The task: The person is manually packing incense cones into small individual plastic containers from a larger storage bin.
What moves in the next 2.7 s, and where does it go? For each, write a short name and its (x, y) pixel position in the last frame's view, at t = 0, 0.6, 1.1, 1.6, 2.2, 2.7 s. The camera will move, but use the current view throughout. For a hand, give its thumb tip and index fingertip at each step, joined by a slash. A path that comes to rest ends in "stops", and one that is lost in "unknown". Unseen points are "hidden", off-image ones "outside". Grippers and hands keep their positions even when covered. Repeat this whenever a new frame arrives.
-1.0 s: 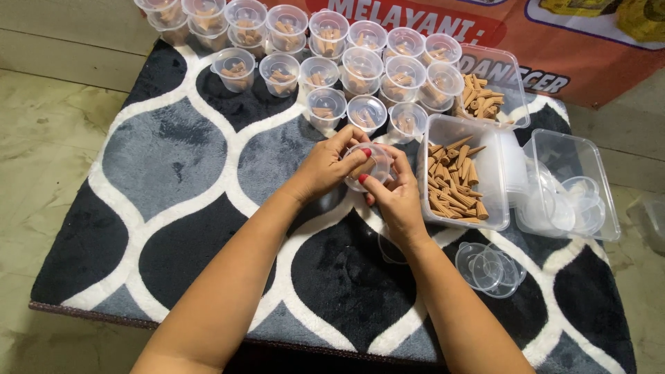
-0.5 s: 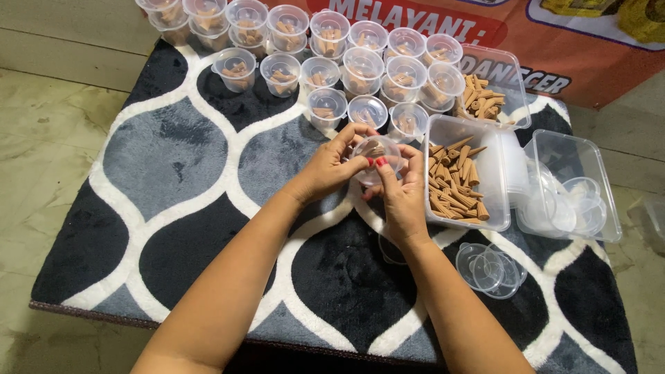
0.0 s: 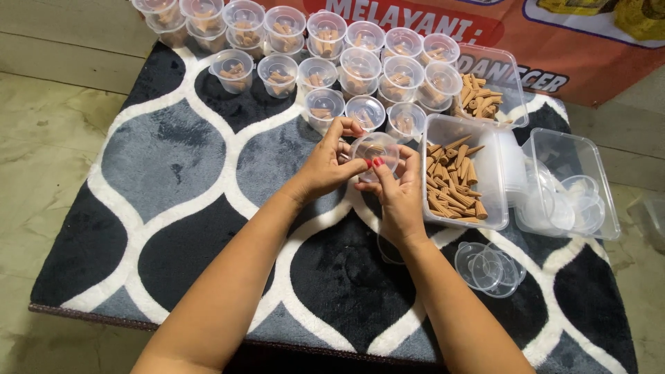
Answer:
small clear lidded cup of incense cones: (374, 157) (371, 158) (371, 155) (315, 127) (180, 94) (191, 69)
left hand: (366, 164)/(359, 132) (361, 165)/(365, 136) (360, 163)/(359, 135) (305, 112)/(312, 106) (175, 97)/(162, 101) (146, 91)/(156, 88)
right hand: (376, 156)/(388, 147) (378, 156)/(388, 152) (379, 157)/(388, 151) (367, 164)/(373, 160) (363, 170)/(367, 165) (361, 175)/(367, 167)

